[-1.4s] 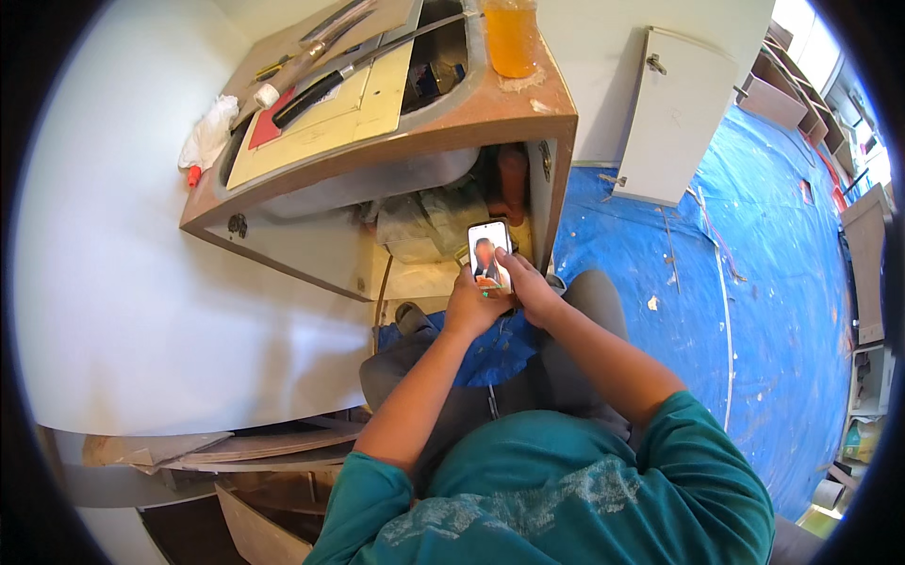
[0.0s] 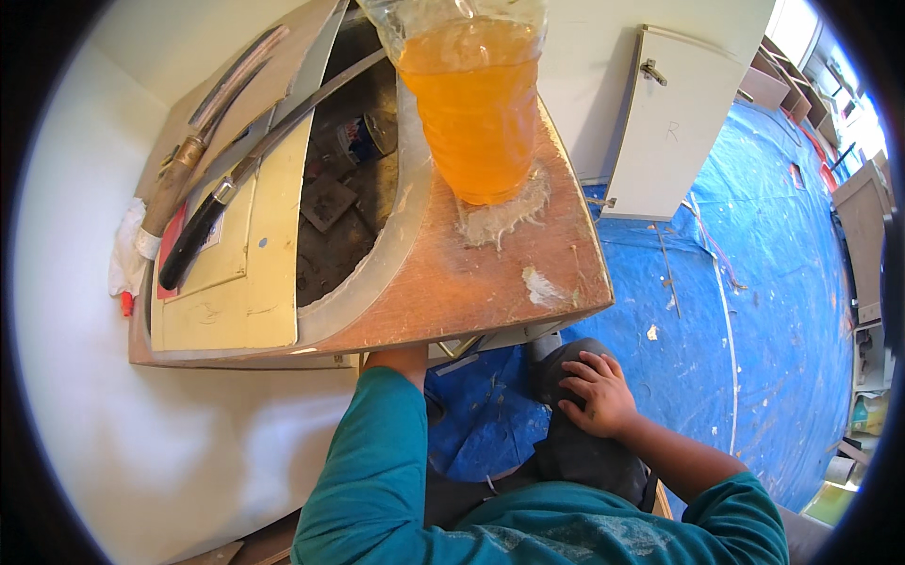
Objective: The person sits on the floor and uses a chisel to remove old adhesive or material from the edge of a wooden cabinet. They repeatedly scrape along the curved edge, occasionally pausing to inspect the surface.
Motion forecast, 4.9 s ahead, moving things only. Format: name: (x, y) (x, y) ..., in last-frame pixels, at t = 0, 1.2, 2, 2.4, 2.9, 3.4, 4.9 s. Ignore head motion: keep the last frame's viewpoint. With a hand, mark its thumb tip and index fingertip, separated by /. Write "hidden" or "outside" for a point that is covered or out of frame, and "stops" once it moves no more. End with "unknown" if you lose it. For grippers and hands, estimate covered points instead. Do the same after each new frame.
right hand: (566, 406)/(565, 386) (654, 489)/(656, 484) (642, 498)/(647, 493) (663, 484)/(666, 485) (562, 440)/(567, 399) (573, 436)/(575, 394) unknown

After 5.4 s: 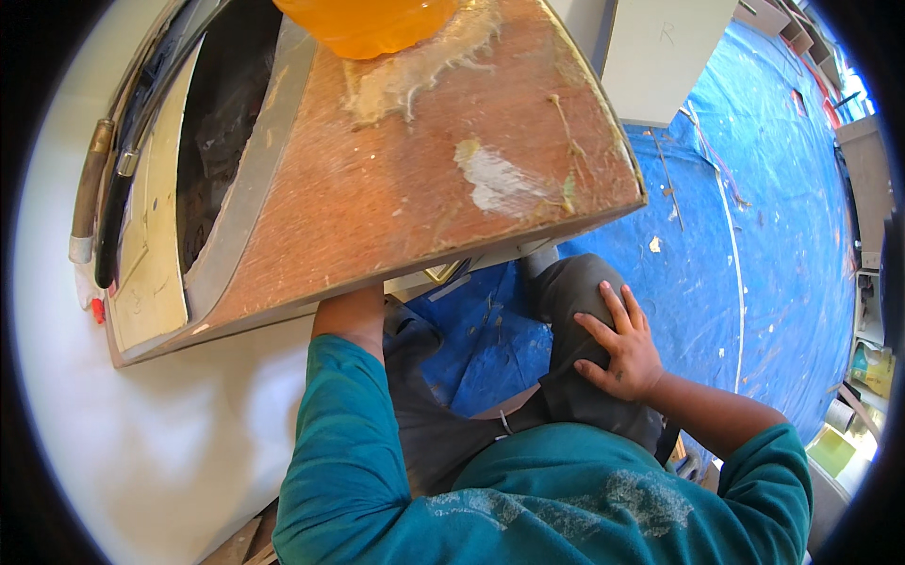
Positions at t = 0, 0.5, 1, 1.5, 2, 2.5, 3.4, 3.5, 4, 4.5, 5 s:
left hand: (402, 178)/(392, 167) (397, 178)/(386, 168) (394, 176)/(383, 168) (391, 174)/(380, 166) (370, 219)/(360, 213) (372, 421)/(352, 412) unknown

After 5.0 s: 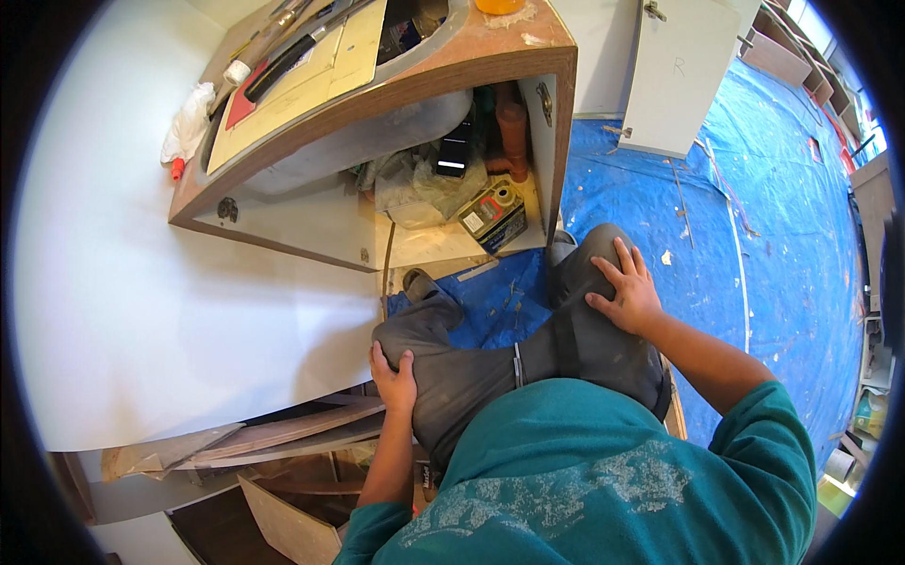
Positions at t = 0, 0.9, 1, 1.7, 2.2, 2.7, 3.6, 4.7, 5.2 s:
right hand: (592, 299)/(597, 259) (574, 230)/(586, 233) stops

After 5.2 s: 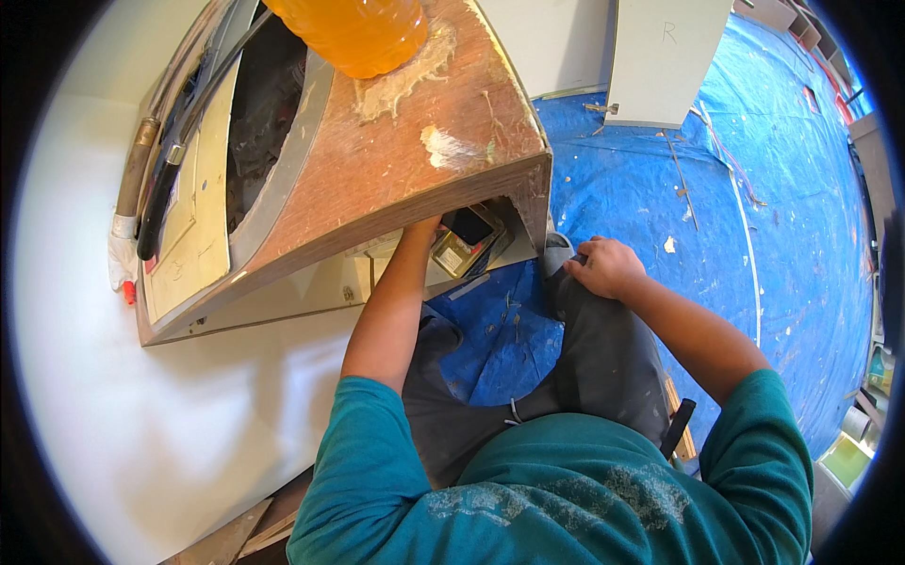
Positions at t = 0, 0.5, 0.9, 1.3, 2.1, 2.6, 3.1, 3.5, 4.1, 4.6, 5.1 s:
black smartphone: hidden hidden hidden (469, 225) hidden hidden hidden hidden hidden (394, 185) (394, 185)
right hand: (569, 264)/(583, 261) (569, 264)/(584, 261) (570, 264)/(584, 261) (569, 263)/(583, 259) (568, 266)/(584, 261) (571, 266)/(585, 261) (569, 265)/(585, 262) (570, 265)/(584, 260) (570, 265)/(583, 257) (570, 255)/(583, 247) (596, 232)/(602, 221)

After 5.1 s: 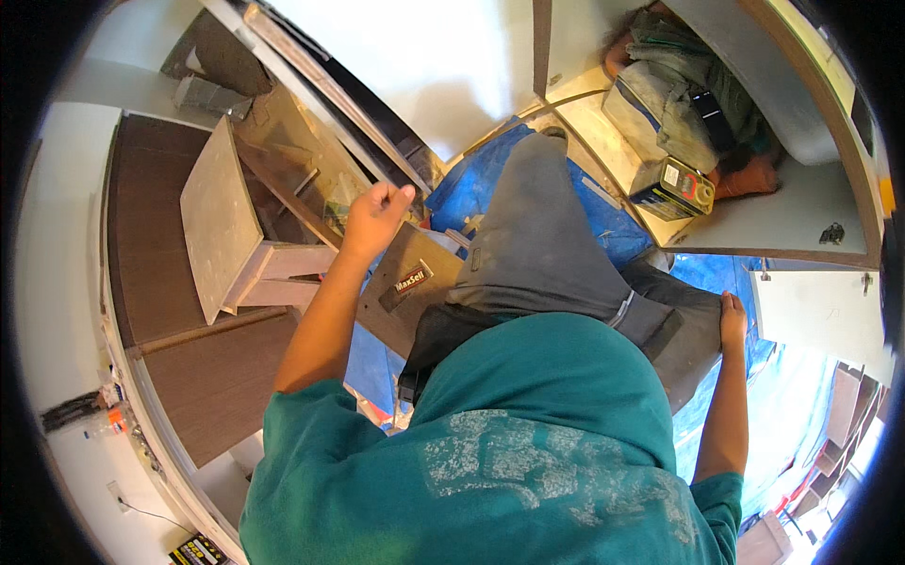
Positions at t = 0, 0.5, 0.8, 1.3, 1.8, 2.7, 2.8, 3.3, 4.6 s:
left hand: (411, 192)/(399, 209) (401, 289)/(388, 266) (404, 288)/(390, 271) (406, 290)/(389, 271) (399, 286)/(390, 266) outside outside outside outside
right hand: (726, 293)/(726, 294) (722, 291)/(722, 296) (723, 293)/(723, 297) (723, 293)/(723, 297) (721, 293)/(723, 297) (732, 2)/outside outside stops

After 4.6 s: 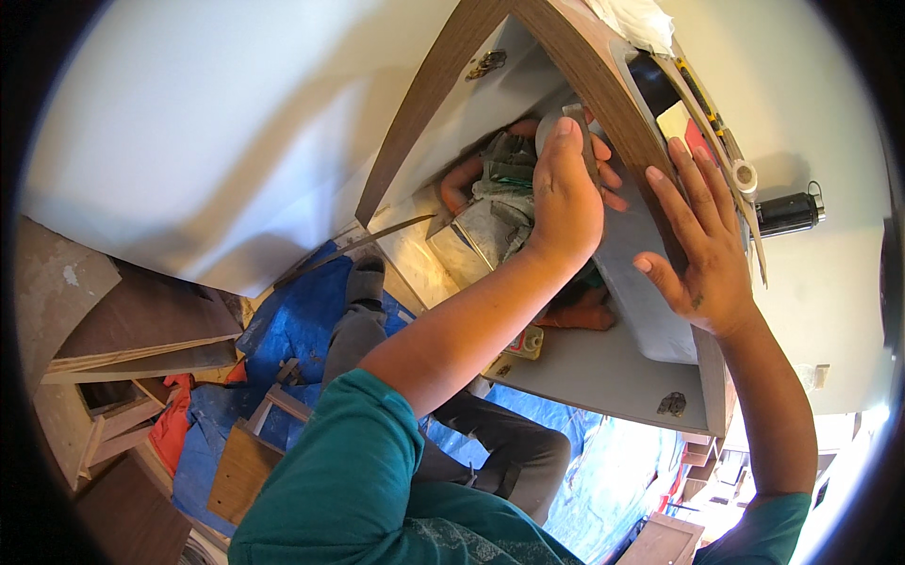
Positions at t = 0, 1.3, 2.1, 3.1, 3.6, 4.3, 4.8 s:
flat metal chisel blade: (584, 147) (609, 196) (602, 161) (614, 185) (619, 186) (568, 115) (574, 171)
left hand: (556, 117)/(603, 142) (556, 93)/(608, 101) (558, 109)/(604, 115) (560, 87)/(604, 98) (557, 90)/(596, 95) (497, 12)/(531, 13) (537, 104)/(587, 136)

